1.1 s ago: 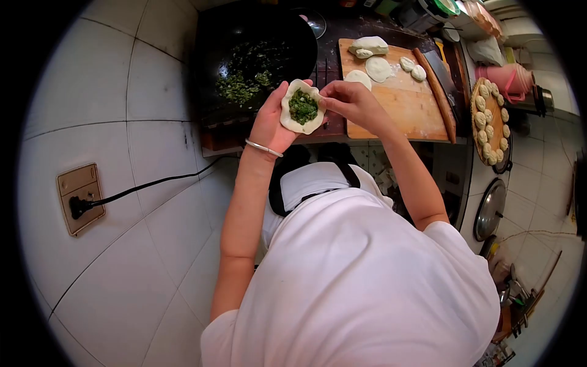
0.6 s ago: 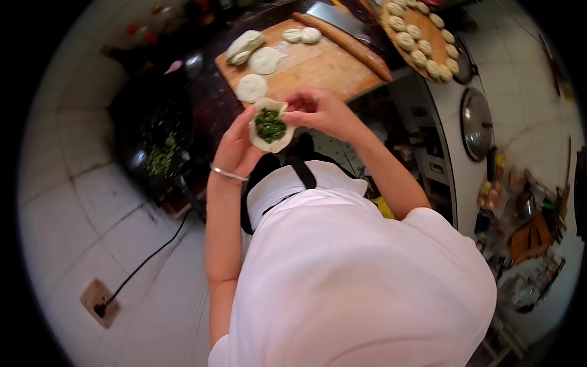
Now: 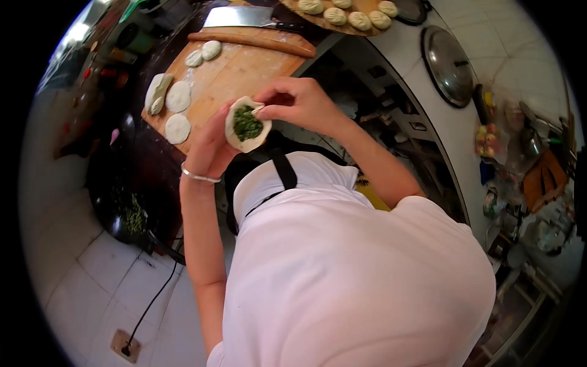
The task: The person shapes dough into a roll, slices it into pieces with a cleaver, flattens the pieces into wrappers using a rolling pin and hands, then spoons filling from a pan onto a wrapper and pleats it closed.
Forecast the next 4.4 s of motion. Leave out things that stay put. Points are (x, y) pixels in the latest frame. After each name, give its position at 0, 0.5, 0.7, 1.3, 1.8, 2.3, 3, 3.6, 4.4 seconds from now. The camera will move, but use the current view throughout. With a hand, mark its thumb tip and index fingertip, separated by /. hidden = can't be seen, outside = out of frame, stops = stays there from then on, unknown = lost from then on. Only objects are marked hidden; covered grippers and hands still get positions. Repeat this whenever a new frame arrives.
dough bun with green filling: (247, 124) (242, 121) (233, 124) (210, 110) (211, 126) (201, 133) (210, 145) (209, 136) (209, 124)
left hand: (220, 107)/(245, 99) (221, 100)/(244, 95) (209, 103)/(231, 97) (169, 110)/(206, 86) (181, 118)/(209, 100) (191, 130)/(197, 106) (197, 133)/(213, 113) (200, 127)/(208, 106) (192, 107)/(213, 93)
right hand: (262, 115)/(259, 102) (263, 106)/(256, 98) (256, 116)/(250, 108) (228, 104)/(228, 96) (227, 116)/(223, 105) (218, 131)/(217, 120) (224, 139)/(220, 129) (218, 134)/(220, 125) (218, 122)/(218, 112)

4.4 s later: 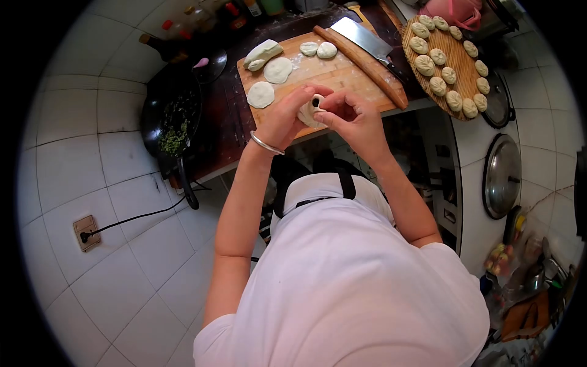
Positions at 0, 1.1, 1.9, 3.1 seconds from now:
dough bun with green filling: (313, 110) (307, 106) (296, 145) (297, 88)
flat round dough wrapper: (260, 95) (260, 95) (260, 95) (261, 114)
left hand: (311, 88)/(329, 89) (278, 88)/(310, 83) (264, 104)/(297, 107) (256, 114)/(248, 115)
right hand: (321, 114)/(325, 106) (322, 102)/(321, 97) (304, 148)/(295, 133) (300, 86)/(298, 78)

